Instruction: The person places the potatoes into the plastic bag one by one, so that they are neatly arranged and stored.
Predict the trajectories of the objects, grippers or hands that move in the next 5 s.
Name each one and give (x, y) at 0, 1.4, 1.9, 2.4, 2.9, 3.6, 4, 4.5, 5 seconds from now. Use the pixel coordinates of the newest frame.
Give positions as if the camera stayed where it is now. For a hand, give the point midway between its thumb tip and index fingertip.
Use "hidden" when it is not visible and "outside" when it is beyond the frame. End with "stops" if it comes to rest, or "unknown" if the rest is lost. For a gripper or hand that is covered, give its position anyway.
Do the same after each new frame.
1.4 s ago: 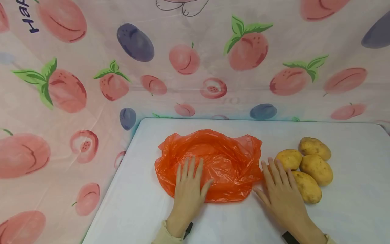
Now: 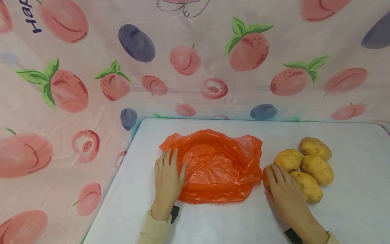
yellow potato: (274, 180) (274, 180) (274, 179) (274, 176) (275, 168) (270, 160) (262, 156) (247, 154) (233, 153)
left hand: (183, 157) (170, 157) (171, 159) (172, 158) (173, 160) stops
right hand: (267, 179) (266, 180) (266, 180) (267, 176) (269, 169) (262, 162) (255, 159) (241, 155) (227, 154)

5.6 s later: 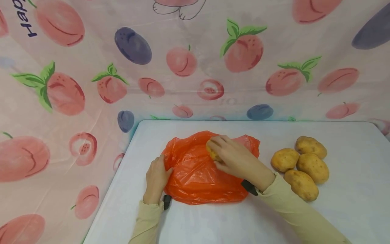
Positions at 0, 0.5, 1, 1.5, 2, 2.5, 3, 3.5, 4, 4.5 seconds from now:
yellow potato: (216, 150) (210, 150) (205, 151) (202, 150) stops
right hand: (212, 154) (206, 154) (199, 155) (197, 154) (196, 152) (197, 152) (197, 152) (199, 153) (203, 152) (211, 152)

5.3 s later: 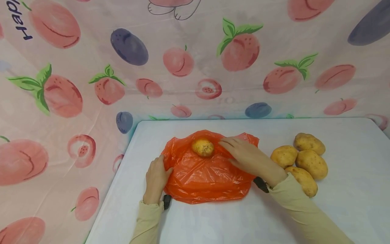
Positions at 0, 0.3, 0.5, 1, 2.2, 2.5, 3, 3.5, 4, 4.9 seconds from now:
yellow potato: (284, 157) (284, 157) (284, 157) (284, 157) (284, 157) (284, 157) (284, 157) (283, 156) (282, 155) (279, 149)
right hand: (224, 153) (230, 152) (233, 152) (241, 152) (265, 152) (270, 153) (274, 157) (273, 157) (273, 157) (271, 150)

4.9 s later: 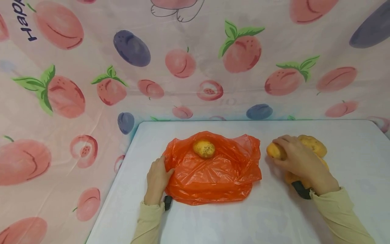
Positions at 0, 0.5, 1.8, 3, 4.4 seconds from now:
yellow potato: (280, 150) (275, 146) (243, 145) (213, 154) (196, 160)
right hand: (272, 152) (270, 147) (239, 145) (210, 155) (192, 163)

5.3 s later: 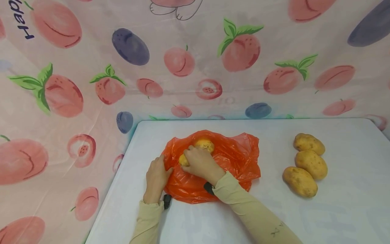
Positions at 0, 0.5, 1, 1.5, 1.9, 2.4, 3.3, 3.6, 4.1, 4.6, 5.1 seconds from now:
right hand: (185, 162) (183, 159) (183, 159) (182, 160) (183, 161) (185, 161) (199, 161) (203, 161) (216, 163) (227, 165) (239, 165)

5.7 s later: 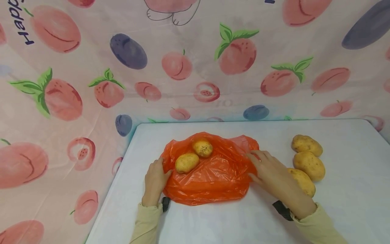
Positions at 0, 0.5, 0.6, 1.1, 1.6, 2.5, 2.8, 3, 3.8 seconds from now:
yellow potato: (299, 183) (299, 183) (299, 183) (299, 183) (299, 183) (299, 185) (298, 184) (297, 183) (287, 171)
right hand: (249, 166) (261, 166) (262, 166) (273, 169) (280, 172) (284, 180) (285, 180) (284, 180) (274, 168)

